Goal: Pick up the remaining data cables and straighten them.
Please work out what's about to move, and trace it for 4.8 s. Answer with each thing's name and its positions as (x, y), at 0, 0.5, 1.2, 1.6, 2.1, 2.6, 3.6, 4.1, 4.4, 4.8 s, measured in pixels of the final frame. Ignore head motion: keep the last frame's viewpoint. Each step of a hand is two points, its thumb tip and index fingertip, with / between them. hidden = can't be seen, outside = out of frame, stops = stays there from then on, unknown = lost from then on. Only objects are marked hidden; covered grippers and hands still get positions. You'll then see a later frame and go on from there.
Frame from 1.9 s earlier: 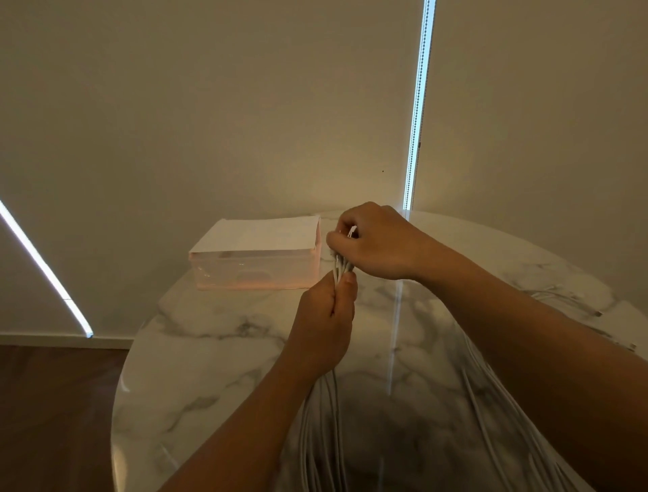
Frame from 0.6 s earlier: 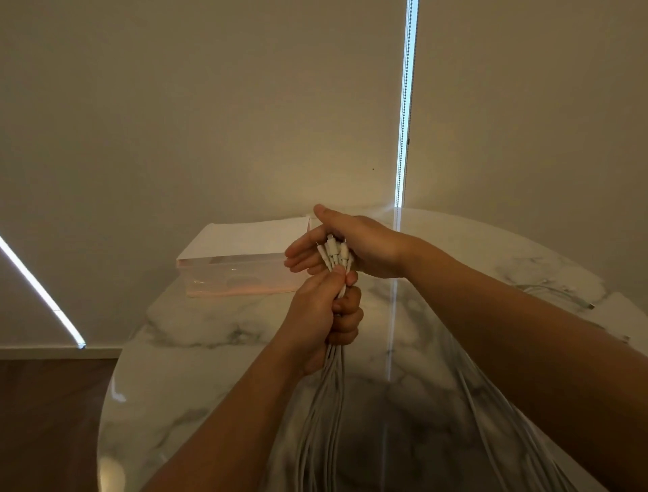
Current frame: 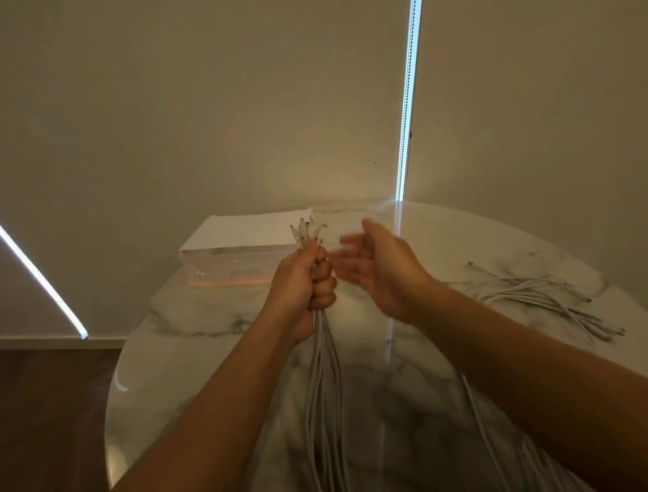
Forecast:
bundle of white data cables: (325, 375) (372, 412) (472, 356) (480, 340) (528, 326) (536, 330) (435, 273) (463, 329) (455, 326) (460, 318)
left hand: (313, 239)/(322, 259) (272, 209)/(277, 220) (271, 271)/(290, 278) (309, 307)/(334, 324) (365, 353)/(369, 370) (383, 325)/(401, 350) (338, 221)/(323, 259) (324, 182)/(306, 217) (323, 191)/(305, 229) (332, 197)/(308, 235)
right hand: (361, 221)/(336, 242) (314, 296)/(306, 314) (354, 279)/(383, 305) (358, 264)/(405, 282) (384, 272)/(434, 285) (400, 287)/(443, 298) (398, 237)/(393, 185) (398, 225)/(385, 254) (399, 238)/(392, 273) (377, 226)/(389, 255)

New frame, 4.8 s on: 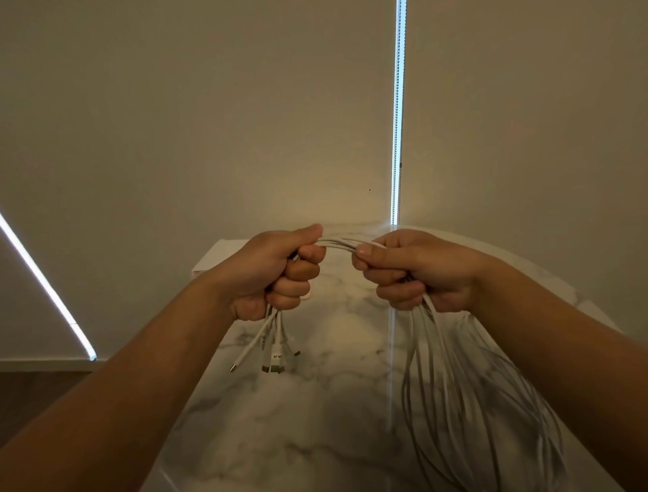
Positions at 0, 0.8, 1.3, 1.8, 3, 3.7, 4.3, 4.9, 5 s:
bundle of white data cables: (423, 320) (435, 345) (437, 306) (442, 292) (412, 309) (399, 260) (412, 294) (410, 313) (409, 327)
left hand: (320, 223)/(300, 254) (307, 231)/(297, 268) (339, 266)/(356, 304) (330, 247)/(334, 296) (311, 204)/(291, 232) (301, 209)/(282, 233) (311, 207)/(292, 231) (299, 205)/(281, 226) (300, 201)/(281, 221)
right hand: (357, 246)/(366, 269) (379, 249)/(377, 284) (379, 193)/(405, 233) (376, 188)/(406, 230) (332, 243)/(347, 225) (379, 230)/(401, 273) (345, 226)/(339, 241) (361, 226)/(356, 256) (364, 241)/(356, 265)

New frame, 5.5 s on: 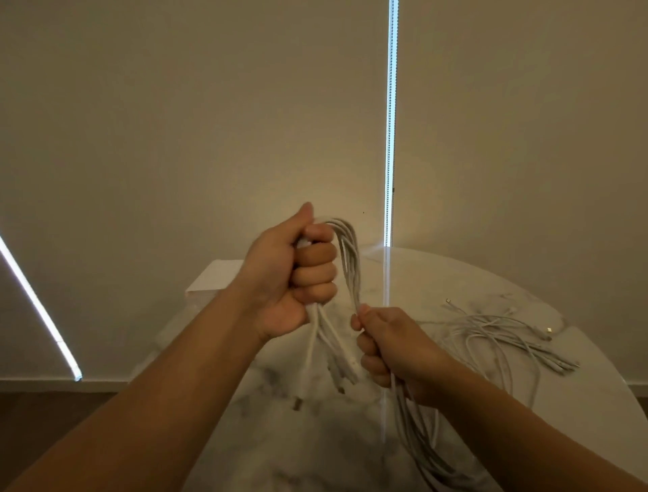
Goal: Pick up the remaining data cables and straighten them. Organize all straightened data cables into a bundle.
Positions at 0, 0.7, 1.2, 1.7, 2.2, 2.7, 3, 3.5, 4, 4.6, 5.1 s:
bundle of white data cables: (354, 284) (344, 278) (352, 289) (366, 284) (376, 285) (375, 290) (379, 310) (375, 284) (383, 271) (383, 264) (376, 269)
left hand: (311, 205)/(313, 236) (331, 160)/(331, 167) (351, 195)/(358, 221) (372, 217)/(379, 240) (368, 196)/(372, 216) (397, 237)/(397, 268) (396, 256)/(389, 286) (380, 267)/(377, 299) (385, 258)/(371, 292) (383, 239)/(365, 280) (358, 235)/(340, 279)
right hand: (358, 305)/(354, 330) (348, 331)/(337, 373) (350, 333)/(354, 362) (346, 353)/(342, 350) (325, 365)/(326, 373) (358, 339)/(373, 357) (367, 318)/(380, 334) (384, 276)/(391, 258) (379, 283)/(362, 265) (388, 262)/(379, 262) (418, 264)/(421, 294)

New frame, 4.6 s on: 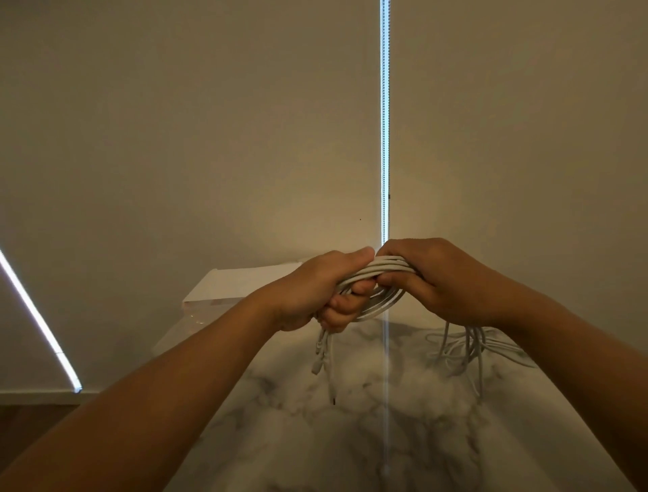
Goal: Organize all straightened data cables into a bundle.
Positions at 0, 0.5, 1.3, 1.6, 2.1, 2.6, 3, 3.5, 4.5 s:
bundle of white data cables: (373, 274) (366, 279) (383, 267) (383, 240) (357, 273) (360, 313) (372, 309) (378, 292) (382, 323)
left hand: (372, 249)/(355, 290) (348, 246)/(331, 289) (356, 212)/(335, 244) (345, 160)/(328, 192) (342, 186)/(341, 227) (366, 225)/(363, 263) (383, 246)/(386, 287) (375, 248)/(387, 297) (376, 269)/(368, 312)
right hand: (377, 272)/(369, 272) (406, 274)/(411, 304) (411, 271)/(405, 264) (377, 340)/(373, 359) (328, 365)/(341, 376) (365, 318)/(382, 316) (372, 309)/(402, 270) (411, 289)/(425, 294) (393, 293)/(394, 308)

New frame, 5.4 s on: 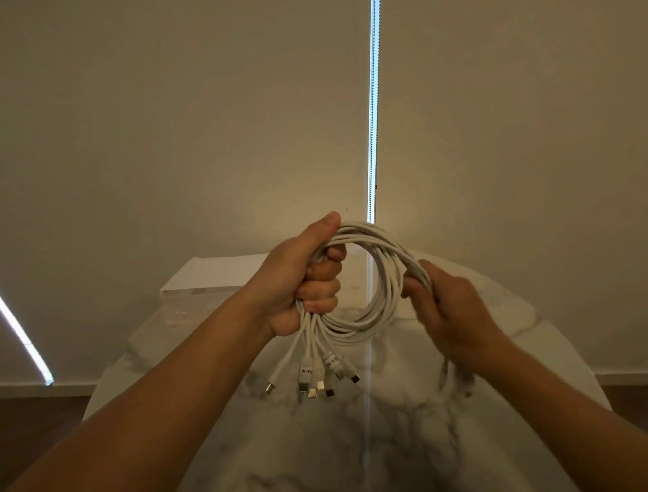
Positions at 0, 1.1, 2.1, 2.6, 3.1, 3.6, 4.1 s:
bundle of white data cables: (364, 289) (361, 312) (372, 328) (373, 332) (369, 325) (370, 326) (364, 338)
left hand: (334, 216)/(331, 256) (332, 236)/(333, 273) (334, 272)/(347, 311) (359, 287)/(354, 314) (352, 285)/(341, 305) (353, 284)/(349, 315) (362, 293)/(353, 324)
right hand: (401, 273)/(403, 287) (390, 338)/(383, 319) (402, 303)/(387, 309) (376, 329)/(395, 322) (376, 322)/(377, 320) (377, 318)/(363, 321) (369, 322)/(381, 334)

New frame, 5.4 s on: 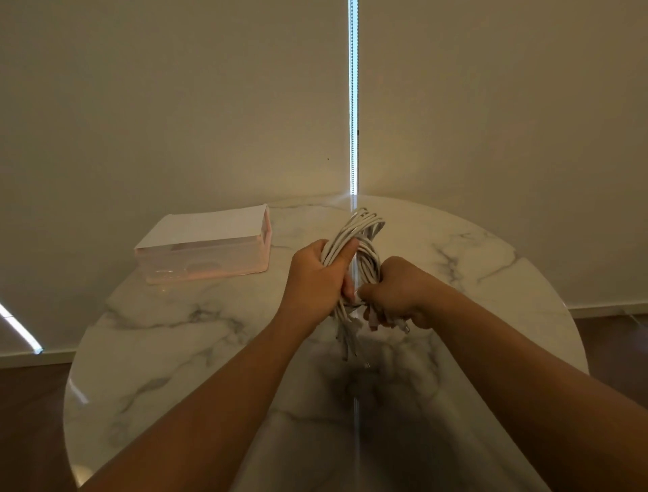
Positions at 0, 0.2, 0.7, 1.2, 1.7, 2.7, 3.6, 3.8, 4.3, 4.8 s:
bundle of white data cables: (359, 264) (354, 255) (344, 252) (334, 247) (347, 257) (340, 261) (338, 276) (341, 275) (341, 276) (340, 282)
left hand: (354, 239)/(348, 265) (342, 228)/(338, 255) (324, 215)/(327, 238) (308, 203)/(301, 226) (329, 202)/(325, 235) (286, 205)/(310, 238) (310, 224)/(319, 229) (308, 221)/(316, 229) (295, 224)/(302, 233) (313, 228)/(322, 236)
right hand: (362, 292)/(370, 307) (358, 283)/(369, 295) (355, 287)/(362, 284) (363, 279)/(383, 289) (353, 295)/(366, 220) (356, 251)/(347, 255) (365, 289)/(362, 267) (372, 284)/(369, 279) (373, 277)/(360, 271) (366, 275)/(349, 262)

